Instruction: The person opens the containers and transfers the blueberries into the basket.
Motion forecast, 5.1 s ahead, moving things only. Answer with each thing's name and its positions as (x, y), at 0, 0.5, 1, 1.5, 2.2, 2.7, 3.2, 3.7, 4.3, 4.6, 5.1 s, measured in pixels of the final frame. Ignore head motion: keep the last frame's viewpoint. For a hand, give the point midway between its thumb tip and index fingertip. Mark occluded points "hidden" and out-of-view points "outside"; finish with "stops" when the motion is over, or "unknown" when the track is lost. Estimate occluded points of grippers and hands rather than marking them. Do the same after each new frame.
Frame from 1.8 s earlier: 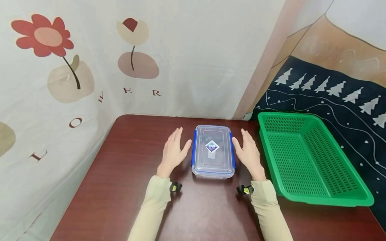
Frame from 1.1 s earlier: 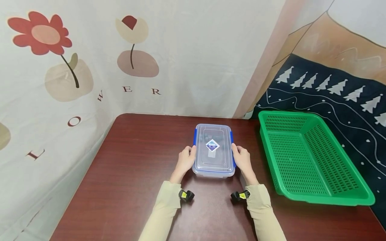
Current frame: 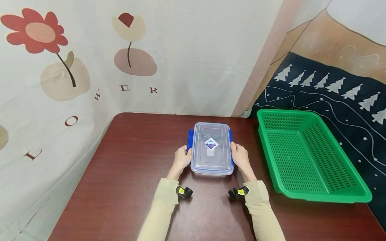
clear plastic lid with diamond label: (212, 147) (212, 147) (212, 147) (212, 147) (212, 147) (212, 146) (212, 146) (202, 139) (164, 146) (156, 154) (155, 162)
left hand: (185, 152) (185, 152) (186, 151) (186, 152) (185, 152) (185, 144) (189, 144) (178, 137) (139, 144) (131, 152) (132, 162)
right hand: (227, 147) (227, 146) (227, 146) (227, 146) (228, 150) (227, 145) (226, 144) (217, 138) (178, 148) (167, 158) (165, 170)

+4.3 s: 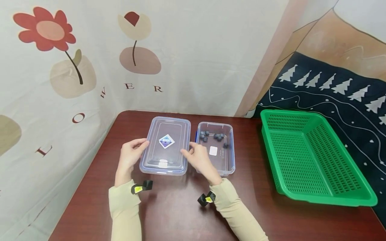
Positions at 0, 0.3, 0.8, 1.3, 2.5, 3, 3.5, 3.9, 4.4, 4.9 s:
clear plastic lid with diamond label: (167, 144) (159, 152) (158, 160) stops
blueberry: (205, 139) (205, 139) (205, 139) (205, 139) (205, 139) (205, 139) (205, 140) (206, 141) (206, 135) (212, 125)
left hand: (142, 142) (135, 150) (135, 159) (136, 159) (190, 140) stops
right hand: (181, 146) (170, 156) (168, 168) (169, 170) (198, 131) (199, 135) (200, 140) (200, 140) (201, 136) (207, 126)

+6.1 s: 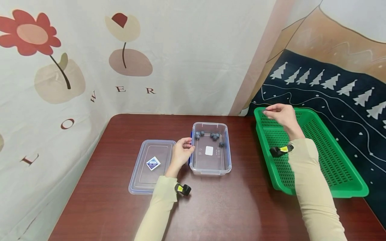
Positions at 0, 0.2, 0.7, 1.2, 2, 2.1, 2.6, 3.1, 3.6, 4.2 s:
blueberry: (264, 111) (271, 114) (275, 124) hidden hidden hidden hidden hidden hidden hidden
right hand: (261, 112) (266, 114) (271, 123) (268, 118) (235, 107) (230, 108) (205, 117) (194, 127) (193, 132) (193, 135)

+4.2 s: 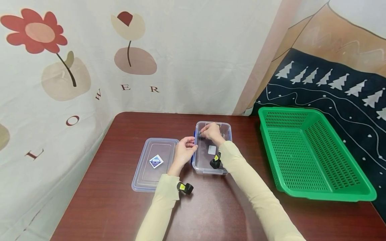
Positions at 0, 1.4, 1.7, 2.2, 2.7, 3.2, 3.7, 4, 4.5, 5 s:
blueberry: (201, 136) (203, 131) (210, 122) (231, 110) (255, 108) (279, 113) (283, 121) (283, 122) (290, 129) (290, 129)
right hand: (196, 135) (198, 129) (205, 122) (227, 110) (251, 108) (275, 113) (278, 121) (278, 121) (274, 113) (258, 107)

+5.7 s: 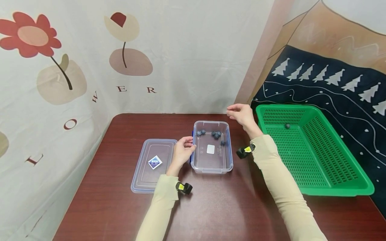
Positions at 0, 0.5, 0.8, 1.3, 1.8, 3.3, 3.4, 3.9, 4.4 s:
blueberry: (203, 133) (203, 133) (203, 133) (203, 133) (203, 135) (203, 127) (205, 123) (225, 111) (254, 108)
right hand: (222, 111) (206, 120) (201, 125) (198, 130) (196, 134) (199, 127) (201, 124) (221, 111) (251, 108)

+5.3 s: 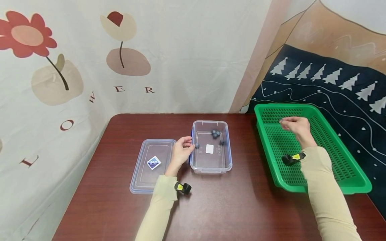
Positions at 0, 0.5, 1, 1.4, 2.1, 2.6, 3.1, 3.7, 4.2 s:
blueberry: (197, 146) (197, 146) (197, 146) (197, 146) (197, 146) (197, 146) (197, 146) (198, 146) (206, 133)
right hand: (276, 121) (271, 114) (246, 107) (225, 110) (199, 134) (194, 141) (191, 144) (192, 147) (201, 134)

